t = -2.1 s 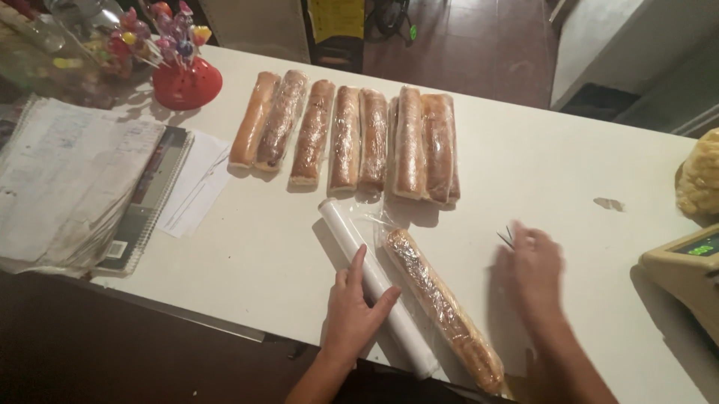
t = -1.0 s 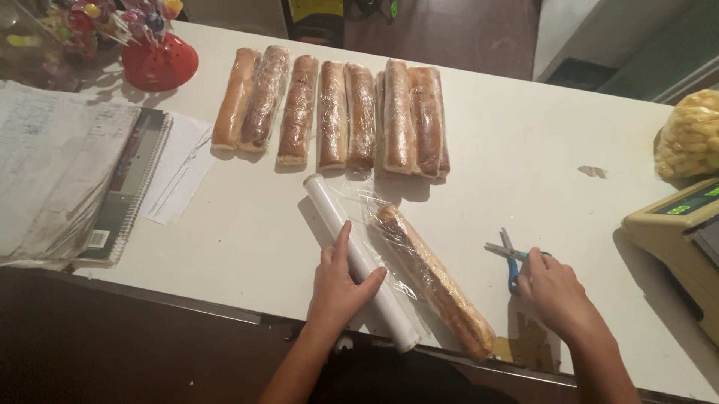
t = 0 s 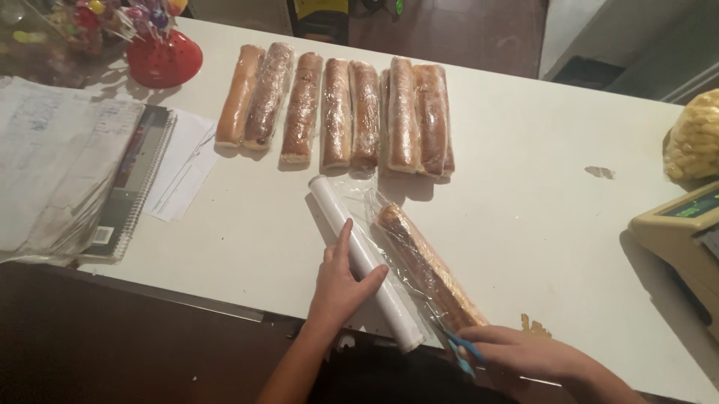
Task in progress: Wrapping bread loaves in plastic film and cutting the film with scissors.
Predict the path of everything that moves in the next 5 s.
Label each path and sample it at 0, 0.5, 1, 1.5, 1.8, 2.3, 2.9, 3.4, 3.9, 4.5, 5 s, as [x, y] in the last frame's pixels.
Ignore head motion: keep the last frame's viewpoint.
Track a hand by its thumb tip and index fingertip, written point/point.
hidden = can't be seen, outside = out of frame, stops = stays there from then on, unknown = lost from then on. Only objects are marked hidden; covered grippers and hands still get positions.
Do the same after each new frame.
blue-handled scissors: [454, 340] [443, 322] [430, 307] [412, 292] [397, 281] [380, 269] [366, 253] [354, 242] [347, 227] [333, 208] [333, 198]
roll of plastic film: [366, 263] [365, 264] [366, 265] [364, 266] [364, 269] [360, 270] [359, 272] [356, 272] stops
left hand: [383, 268]/[348, 219] [383, 270]/[349, 219] [384, 271]/[349, 220] [382, 273]/[346, 220] [381, 274]/[342, 223] [376, 275]/[337, 223] [376, 281]/[338, 225] [375, 284]/[337, 225] [375, 289]/[334, 228] [375, 294]/[337, 227] [378, 297]/[339, 234]
right hand: [462, 349]/[455, 359] [451, 337]/[450, 353] [439, 324]/[427, 334] [428, 304]/[416, 313] [415, 296]/[414, 310] [402, 283]/[405, 296] [390, 263]/[408, 274] [377, 258]/[387, 264] [369, 234]/[366, 246] [346, 215]/[354, 228] [345, 207]/[349, 220]

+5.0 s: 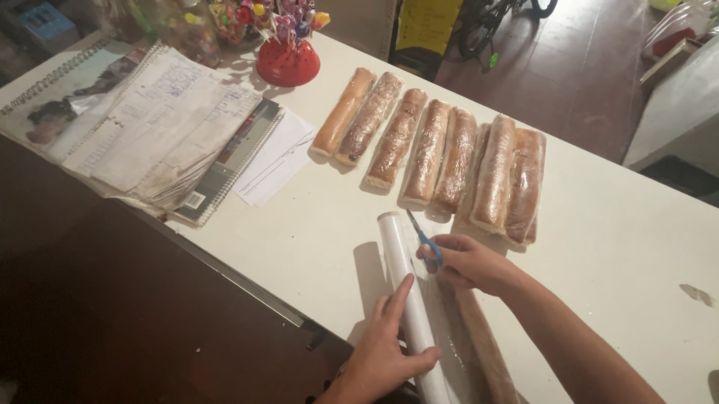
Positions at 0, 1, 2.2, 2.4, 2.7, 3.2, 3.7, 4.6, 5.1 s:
blue-handled scissors: [425, 240] [512, 237] [636, 364] stops
roll of plastic film: [415, 316] [359, 283] [333, 233] stops
long bread loaf in film: [477, 337] [477, 337] [471, 330] [483, 314] [496, 312] [480, 302] [484, 306] [517, 313] [523, 324]
left hand: [438, 352]/[410, 273] [376, 291]/[340, 238] [451, 298]/[456, 300] [461, 304]/[468, 294] [528, 338]/[531, 305] [510, 327]/[513, 278] [552, 348]/[531, 310] [572, 354]/[537, 319] [584, 376]/[528, 258]
right hand: [423, 248]/[420, 261] [514, 256]/[508, 243] [462, 355]/[497, 307] [484, 353]/[499, 301] [514, 351]/[510, 296] [522, 347]/[536, 294] [507, 344]/[520, 315] [628, 272]/[617, 297] [569, 311]/[582, 318]

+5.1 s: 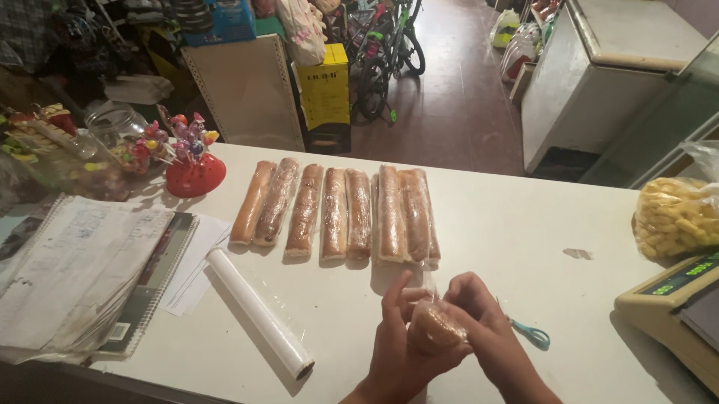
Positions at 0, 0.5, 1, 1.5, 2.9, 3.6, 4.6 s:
long bread loaf in film: [434, 331] [432, 327] [447, 304] [438, 297] [396, 280] [383, 275] [383, 286]
left hand: [466, 354]/[403, 274] [461, 343]/[435, 311] [453, 316]/[449, 271] [464, 299]/[465, 276] [376, 247]/[397, 236] [358, 242]/[382, 245] [340, 242]/[374, 245]
right hand: [440, 305]/[453, 307] [478, 330]/[481, 287] [473, 311]/[462, 285] [452, 299]/[434, 294] [419, 324]/[415, 334] [402, 351]/[401, 325] [429, 354]/[420, 316]

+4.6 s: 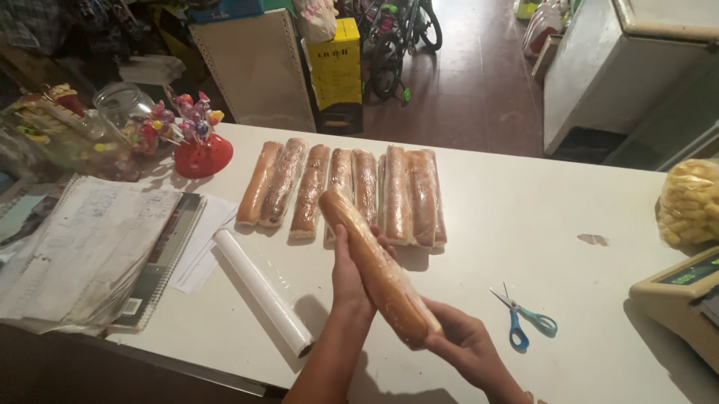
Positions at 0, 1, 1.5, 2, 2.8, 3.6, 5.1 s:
roll of plastic film: [263, 292] [263, 292] [263, 292] [263, 292] [260, 299] [449, 346] [465, 341]
long bread loaf in film: [381, 269] [414, 265] [480, 248] [469, 199] [464, 215] stops
left hand: [339, 224]/[373, 228] [414, 259]/[423, 242] [415, 278]/[420, 242] [328, 298]/[332, 272] [290, 306]/[242, 293] outside/[426, 337] [443, 399]/[413, 333]
right hand: [425, 338]/[418, 300] [419, 307]/[415, 298] [480, 254]/[464, 254] [474, 183]/[471, 202] [421, 313]/[423, 258] [510, 299]/[446, 247] [510, 289]/[533, 263]

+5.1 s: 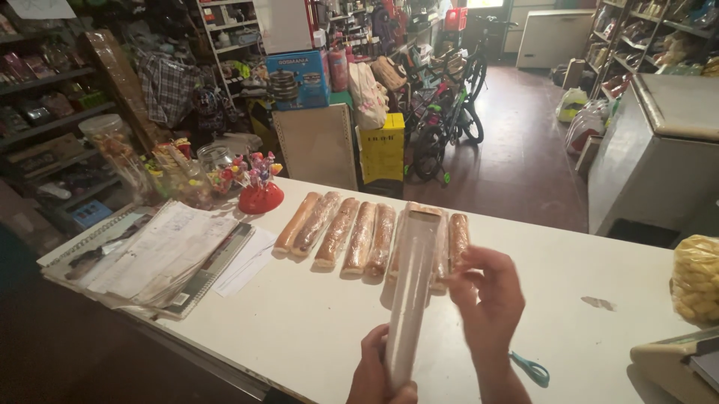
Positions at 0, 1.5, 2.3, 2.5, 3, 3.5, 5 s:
roll of plastic film: [410, 303] [443, 267] [445, 287] [388, 253] [368, 229] [361, 227] [319, 242]
left hand: [407, 388]/[389, 329] [448, 339]/[412, 278] [403, 351]/[431, 322] [400, 317]/[391, 261] [409, 302]/[360, 237] [395, 289]/[360, 238] [334, 321]/[335, 275]
right hand: [454, 275]/[469, 253] [430, 260]/[473, 210] [524, 189]/[453, 161] [493, 228]/[464, 214] [417, 302]/[419, 302] [420, 292]/[423, 305] [405, 174]/[449, 141]

